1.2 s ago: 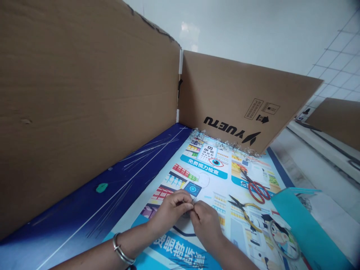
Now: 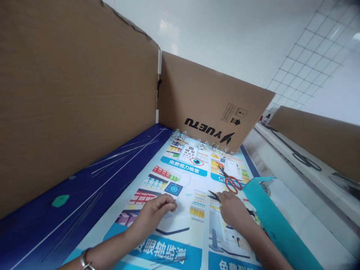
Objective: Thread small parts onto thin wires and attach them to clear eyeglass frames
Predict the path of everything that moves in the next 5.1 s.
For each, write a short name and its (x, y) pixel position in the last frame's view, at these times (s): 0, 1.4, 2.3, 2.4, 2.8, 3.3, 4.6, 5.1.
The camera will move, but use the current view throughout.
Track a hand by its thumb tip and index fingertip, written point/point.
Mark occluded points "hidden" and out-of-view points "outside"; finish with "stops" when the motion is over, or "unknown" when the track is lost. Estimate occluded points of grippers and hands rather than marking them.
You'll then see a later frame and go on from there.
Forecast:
red-handled scissors: (231, 181) hidden hidden hidden (196, 218) (195, 226) (293, 243) (269, 223)
short thin wire piece: (175, 200) (175, 196) (173, 196) (173, 196) (175, 201) (178, 208) hidden (232, 193)
left hand: (172, 204)/(174, 209) (171, 201)/(170, 207) (170, 201)/(168, 207) (169, 202)/(168, 207) (172, 205)/(171, 210) (176, 213)/(178, 218) (295, 214)/(301, 216) (231, 196)/(227, 200)

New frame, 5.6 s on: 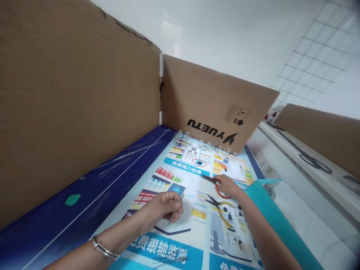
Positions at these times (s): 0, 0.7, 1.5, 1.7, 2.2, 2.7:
short thin wire piece: (182, 197) (173, 207) (178, 240) (179, 239) stops
left hand: (184, 202)/(180, 206) (172, 211)/(171, 214) (171, 241)/(172, 246) (172, 239)/(173, 244) (175, 235)/(172, 244) (176, 236)/(175, 245)
right hand: (220, 186)/(215, 181) (177, 207)/(174, 205) (181, 246)/(185, 249) (182, 243)/(186, 247) (186, 241)/(190, 246) (185, 242)/(186, 245)

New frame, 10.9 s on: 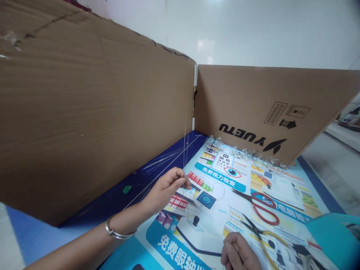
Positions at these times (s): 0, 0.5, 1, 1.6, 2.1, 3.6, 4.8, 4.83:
bunch of long thin wires: (185, 154) (199, 174) (218, 177) (216, 201) (223, 205) (225, 204) (221, 212) (221, 212)
left hand: (185, 178)/(187, 182) (191, 202)/(196, 206) (214, 200)/(218, 204) (212, 209)/(215, 215) (216, 216)/(219, 221) (218, 230)/(218, 232) (217, 235)/(210, 236) (217, 235)/(210, 236)

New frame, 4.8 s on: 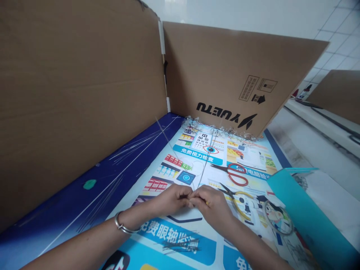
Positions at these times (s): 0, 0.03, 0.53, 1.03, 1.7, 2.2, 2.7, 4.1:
red-handled scissors: (233, 173) (233, 173) (233, 173) (233, 173) (233, 173) (233, 173) (238, 175) (210, 235)
bunch of long thin wires: (198, 184) (198, 184) (197, 186) (205, 180) (203, 186) (195, 185) (194, 187) (190, 211)
left hand: (194, 204)/(188, 206) (195, 203)/(188, 206) (195, 202)/(189, 207) (196, 202)/(192, 206) (197, 200)/(191, 209) (187, 198)/(187, 202) (184, 198)/(189, 200) (188, 215)/(192, 218)
right hand: (193, 200)/(191, 204) (192, 200)/(191, 205) (192, 201)/(191, 205) (198, 193)/(201, 199) (199, 197)/(196, 201) (243, 179)/(232, 167) (244, 180)/(239, 168) (195, 242)/(197, 234)

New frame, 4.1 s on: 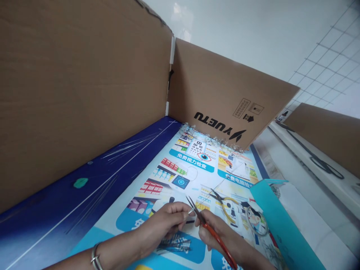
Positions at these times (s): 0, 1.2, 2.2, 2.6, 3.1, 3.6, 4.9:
red-handled scissors: (209, 229) (201, 215) (214, 212) (219, 211) (230, 195) (238, 184) (238, 184)
bunch of long thin wires: (192, 210) (187, 204) (185, 202) (187, 195) (188, 194) (187, 192) (180, 183)
left hand: (191, 213)/(193, 216) (183, 215)/(188, 213) (184, 214)/(186, 213) (185, 198)/(186, 203) (185, 192)/(184, 198) (184, 191)/(184, 196) (176, 182)/(178, 186)

